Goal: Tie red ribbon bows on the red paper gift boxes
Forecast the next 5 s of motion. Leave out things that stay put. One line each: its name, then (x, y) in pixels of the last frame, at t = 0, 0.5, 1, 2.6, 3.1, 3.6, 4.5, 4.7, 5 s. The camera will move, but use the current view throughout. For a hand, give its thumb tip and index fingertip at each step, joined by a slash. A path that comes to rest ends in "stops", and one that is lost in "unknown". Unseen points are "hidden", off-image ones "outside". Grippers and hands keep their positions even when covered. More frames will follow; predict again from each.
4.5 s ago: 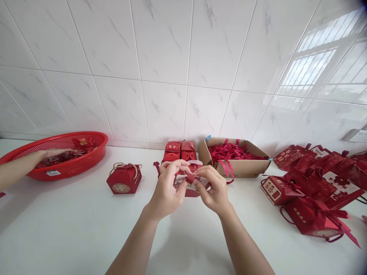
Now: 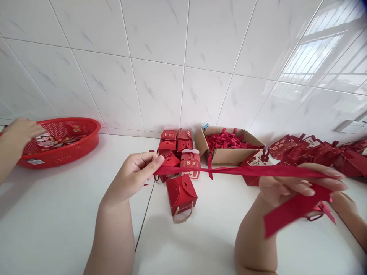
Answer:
red satin ribbon: (241, 171) (249, 175) (222, 226) (220, 221) (219, 221) (220, 220) (198, 187) (199, 191) (198, 194)
left hand: (163, 157)/(150, 176) (168, 177)/(150, 189) (179, 189)/(177, 184) (183, 187)/(179, 189) (183, 190)/(182, 189) (186, 183)/(184, 187) (181, 193)/(172, 186) (177, 184)/(174, 178) (174, 180)/(172, 175)
right hand: (320, 183)/(321, 175) (334, 166)/(365, 166) (199, 181)/(209, 185) (193, 183)/(202, 183) (195, 184)/(201, 182) (193, 181)/(202, 183) (238, 157)/(236, 169) (201, 166)/(206, 175) (185, 173)/(198, 175)

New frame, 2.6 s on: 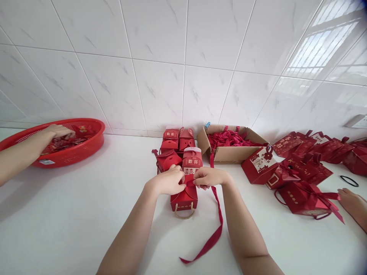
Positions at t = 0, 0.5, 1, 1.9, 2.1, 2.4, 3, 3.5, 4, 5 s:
red satin ribbon: (221, 218) (221, 218) (221, 217) (199, 184) (200, 188) (199, 191) stops
left hand: (185, 185)/(180, 187) (185, 187)/(183, 186) (187, 180)/(186, 185) (182, 190)/(174, 184) (179, 182)/(176, 176) (176, 177)/(174, 173) (175, 178)/(173, 174) (175, 177)/(172, 174) (178, 176)/(174, 174) (178, 174)/(171, 178)
right hand: (194, 181)/(203, 181) (196, 182)/(203, 180) (194, 178)/(203, 180) (238, 154)/(236, 167) (201, 163)/(207, 172) (186, 171)/(199, 173) (185, 171)/(197, 174) (188, 170)/(200, 172) (186, 171)/(199, 174) (189, 176)/(199, 176)

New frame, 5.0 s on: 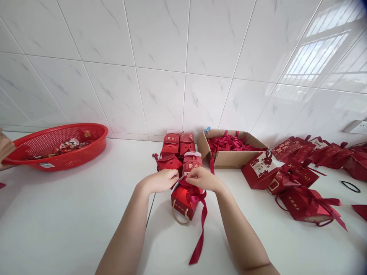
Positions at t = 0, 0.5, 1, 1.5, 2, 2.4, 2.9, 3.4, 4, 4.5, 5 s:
red hexagonal gift box with rope handle: (186, 200) (185, 200) (186, 199) (185, 198) (185, 197) (185, 197) (185, 197) (180, 204) (186, 220) (188, 217) (191, 216)
red satin ribbon: (200, 198) (198, 196) (194, 190) (186, 183) (186, 183) (186, 186) (185, 185) (180, 190) (186, 202) (188, 201) (191, 202)
left hand: (179, 179)/(172, 182) (178, 178)/(174, 181) (159, 156)/(164, 158) (151, 157)/(156, 159) (148, 152)/(151, 155) (145, 151)/(147, 149) (151, 151)/(143, 143) (140, 149)/(129, 145) (155, 152)/(151, 154) (172, 154)/(167, 146) (178, 159)/(174, 147)
right hand: (190, 181)/(200, 181) (190, 181)/(201, 180) (189, 176)/(195, 179) (202, 199)/(189, 180) (207, 181)/(207, 179) (212, 168)/(207, 170) (212, 165)/(211, 164) (227, 160)/(222, 161) (229, 155)/(225, 166) (220, 161)/(226, 158) (237, 157)/(233, 140)

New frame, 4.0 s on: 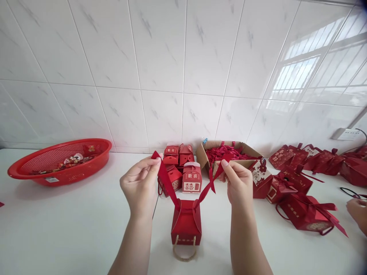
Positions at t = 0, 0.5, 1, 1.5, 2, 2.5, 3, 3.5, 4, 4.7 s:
red hexagonal gift box with rope handle: (186, 222) (188, 220) (191, 218) (191, 227) (192, 232) (199, 245) (197, 238) stops
red satin ribbon: (186, 203) (188, 202) (190, 204) (191, 213) (192, 218) (199, 230) (198, 227) (197, 224) (213, 200) (214, 200)
left hand: (159, 160)/(156, 162) (173, 161)/(169, 155) (179, 165)/(175, 156) (184, 166)/(179, 163) (184, 168)/(180, 162) (191, 173)/(183, 170) (194, 174)/(189, 171) (196, 173)/(190, 169) (211, 185)/(209, 186) (210, 184)/(210, 186)
right hand: (222, 161)/(220, 171) (215, 166)/(220, 164) (229, 163)/(224, 148) (217, 164)/(219, 166) (223, 168)/(219, 166) (232, 168)/(228, 165) (231, 170)/(228, 167) (231, 169)/(226, 167) (210, 184)/(203, 182) (215, 174)/(211, 181)

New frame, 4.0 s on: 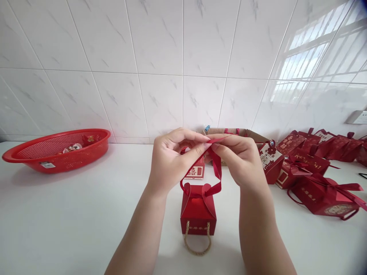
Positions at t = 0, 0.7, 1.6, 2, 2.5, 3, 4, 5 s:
red satin ribbon: (214, 160) (217, 163) (209, 153) (213, 153) (216, 159) (216, 160) (207, 153) (206, 151)
left hand: (212, 143)/(210, 144) (212, 146)/(211, 147) (215, 151)/(208, 141) (204, 138)/(206, 140) (202, 133)/(204, 131) (201, 132)/(199, 133) (214, 146)/(201, 139) (201, 137)/(201, 138)
right hand: (211, 143)/(202, 141) (217, 134)/(212, 142) (219, 134)/(214, 137) (217, 139)/(216, 130) (231, 128)/(229, 129) (231, 128)/(228, 129) (228, 134)/(202, 151) (208, 136)/(207, 156)

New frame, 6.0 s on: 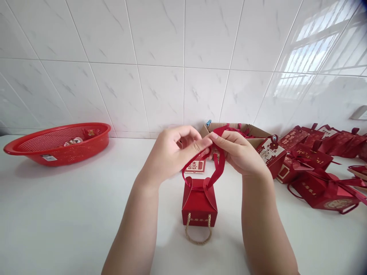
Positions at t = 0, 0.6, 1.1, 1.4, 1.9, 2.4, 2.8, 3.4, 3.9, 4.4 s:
red satin ribbon: (213, 149) (207, 149) (206, 149) (207, 140) (208, 156) (204, 180) (203, 183) (199, 185) (199, 189) (201, 188)
left hand: (212, 140)/(205, 149) (204, 137)/(210, 144) (205, 141)/(207, 147) (205, 134)/(205, 141) (175, 150)/(175, 155) (148, 174)/(150, 174) (147, 176)/(145, 177) (140, 187)/(141, 187) (141, 189)/(139, 188) (141, 194)/(139, 191)
right hand: (212, 133)/(201, 143) (208, 146)/(208, 161) (212, 144)/(203, 157) (217, 130)/(200, 134) (242, 150)/(226, 150) (254, 178)/(239, 176) (258, 182)/(249, 192) (263, 196)/(258, 207) (270, 202)/(268, 216) (274, 196)/(272, 211)

